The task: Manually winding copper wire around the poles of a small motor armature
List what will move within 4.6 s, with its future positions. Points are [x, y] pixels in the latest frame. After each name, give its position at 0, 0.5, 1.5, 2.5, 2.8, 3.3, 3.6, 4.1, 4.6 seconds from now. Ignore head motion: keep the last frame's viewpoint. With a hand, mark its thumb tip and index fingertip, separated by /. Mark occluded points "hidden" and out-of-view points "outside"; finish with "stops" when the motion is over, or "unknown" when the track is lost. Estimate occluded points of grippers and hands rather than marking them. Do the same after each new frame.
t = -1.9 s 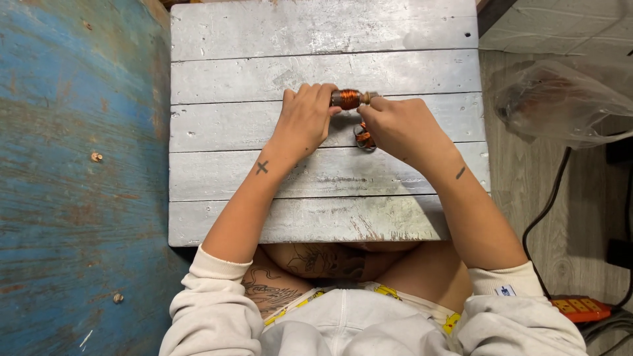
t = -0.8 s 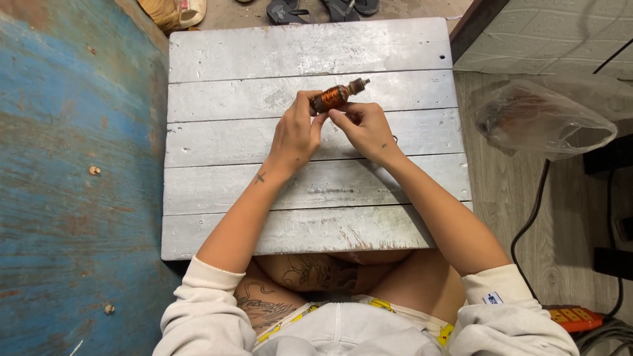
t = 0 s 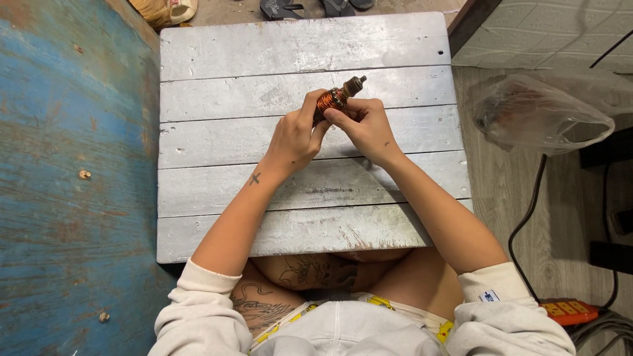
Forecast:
copper-wound motor armature with shaft: [330, 102] [326, 103] [277, 80] [329, 101] [313, 94] [312, 98] [322, 122] [341, 131] [266, 69]
small round copper wire coil: hidden hidden [369, 112] [352, 157] stops
left hand: [333, 117]/[329, 93] [327, 115]/[327, 87] [289, 85]/[276, 61] [334, 116]/[329, 87] [312, 106]/[307, 76] [305, 111]/[296, 96] [303, 134]/[307, 113] [340, 125]/[331, 108] [280, 78]/[265, 60]
right hand: [321, 108]/[337, 130] [327, 117]/[339, 134] [361, 136]/[362, 107] [341, 125]/[345, 126] [337, 128]/[330, 117] [347, 140]/[349, 146] [345, 115]/[340, 120] [355, 116]/[352, 128] [340, 122]/[338, 124]

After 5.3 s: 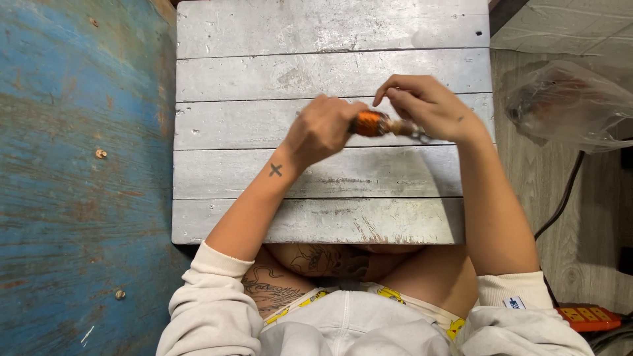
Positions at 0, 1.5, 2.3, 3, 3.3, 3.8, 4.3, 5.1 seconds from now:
copper-wound motor armature with shaft: [369, 124] [363, 107] [315, 58] [362, 119] [364, 114] [363, 115] [350, 89] [324, 68]
left hand: [363, 115]/[367, 100] [365, 118]/[366, 91] [319, 71]/[306, 51] [351, 126]/[354, 103] [358, 124]/[360, 98] [354, 125]/[366, 97] [352, 103]/[357, 73] [321, 85]/[308, 62]
right hand: [392, 92]/[377, 105] [387, 96]/[372, 90] [349, 114]/[340, 106] [381, 87]/[373, 92] [372, 97]/[366, 104] [379, 109]/[372, 98] [357, 119]/[352, 110] [338, 134]/[336, 134]

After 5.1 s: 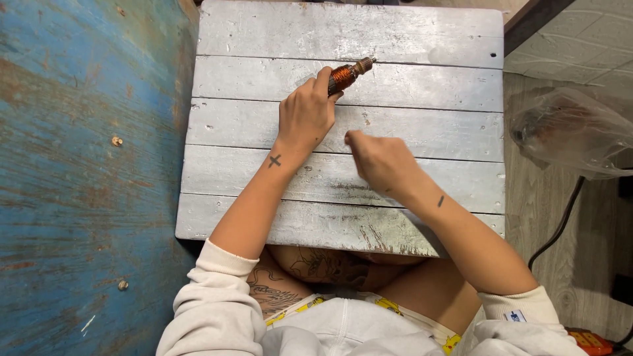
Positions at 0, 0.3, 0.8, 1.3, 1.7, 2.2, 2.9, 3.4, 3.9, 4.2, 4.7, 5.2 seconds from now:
copper-wound motor armature with shaft: [342, 77] [340, 85] [373, 123] [397, 143] [402, 137] [368, 83] [366, 102] [380, 124] [387, 121] [373, 92] [366, 99] [400, 137]
left hand: [338, 94]/[328, 71] [332, 101]/[327, 77] [355, 114]/[371, 106] [382, 129]/[397, 118] [389, 123]/[400, 107] [370, 100]/[365, 70] [354, 112]/[355, 90] [365, 132]/[380, 104] [377, 135]/[397, 95] [366, 108]/[376, 75] [354, 110]/[356, 85] [385, 137]/[398, 116]
right hand: [353, 142]/[351, 143] [364, 140]/[355, 139] [417, 101]/[393, 94] [417, 90]/[422, 91] [413, 91]/[403, 85] [382, 116]/[369, 117] [392, 112]/[379, 112] [409, 94]/[418, 92] [409, 100]/[400, 101] [385, 126]/[379, 125] [386, 122]/[376, 121] [423, 102]/[413, 106]

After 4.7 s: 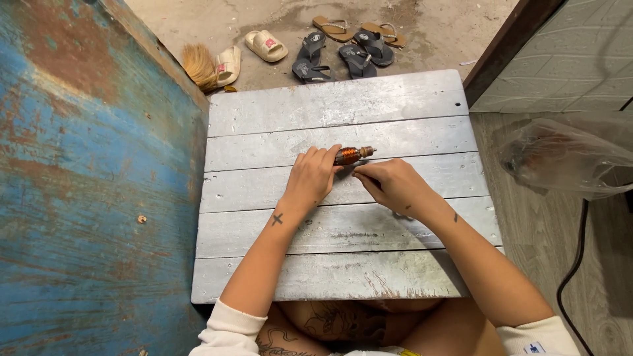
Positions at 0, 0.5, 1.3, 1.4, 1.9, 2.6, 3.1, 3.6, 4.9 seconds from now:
copper-wound motor armature with shaft: [348, 155] [378, 184] [336, 146] [340, 152] [347, 156] [365, 178] [332, 143] [358, 165] [341, 148]
left hand: [340, 166]/[338, 146] [367, 186]/[373, 167] [332, 155]/[331, 135] [334, 162]/[333, 140] [341, 167]/[338, 149] [354, 180]/[357, 161] [333, 155]/[332, 130] [352, 173]/[357, 152] [340, 157]/[344, 139]
right hand: [363, 174]/[355, 174] [392, 153]/[386, 156] [363, 172]/[357, 171] [365, 168]/[359, 167] [351, 179]/[346, 180] [371, 162]/[366, 161] [350, 177]/[341, 186] [363, 174]/[356, 175] [362, 167]/[357, 163]

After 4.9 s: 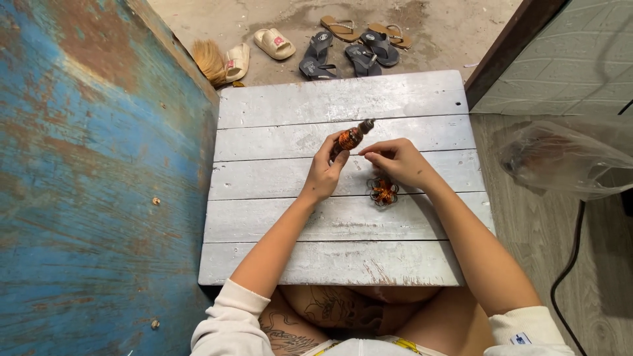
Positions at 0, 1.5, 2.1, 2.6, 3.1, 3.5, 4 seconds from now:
copper-wound motor armature with shaft: [348, 139] [364, 177] [335, 152] [329, 146] [324, 142] [324, 131] [325, 129]
left hand: [347, 148]/[351, 131] [358, 187]/[366, 162] [331, 162]/[346, 152] [329, 149]/[342, 150] [327, 144]/[339, 149] [325, 131]/[339, 143] [325, 131]/[335, 138]
right hand: [368, 159]/[363, 155] [378, 164]/[375, 154] [372, 156]/[394, 176] [372, 155]/[401, 175] [373, 159]/[399, 179] [362, 160]/[349, 146] [361, 155]/[351, 148]

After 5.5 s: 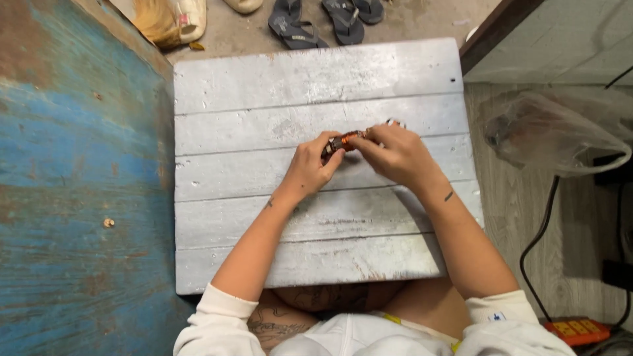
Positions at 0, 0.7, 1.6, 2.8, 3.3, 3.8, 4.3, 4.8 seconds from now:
copper-wound motor armature with shaft: [346, 141] [358, 173] [307, 120] [359, 166] [325, 141] [343, 145] [338, 167] [298, 114]
left hand: [342, 151]/[341, 139] [365, 188]/[345, 171] [294, 125]/[320, 131] [347, 173]/[340, 161] [317, 156]/[330, 145] [331, 154]/[320, 148] [323, 175]/[334, 168] [289, 123]/[308, 130]
right hand: [361, 137]/[352, 138] [367, 144]/[361, 139] [351, 154]/[340, 149] [370, 136]/[378, 135] [356, 145]/[350, 145] [371, 132]/[365, 134] [356, 167]/[351, 145] [351, 148]/[344, 147]

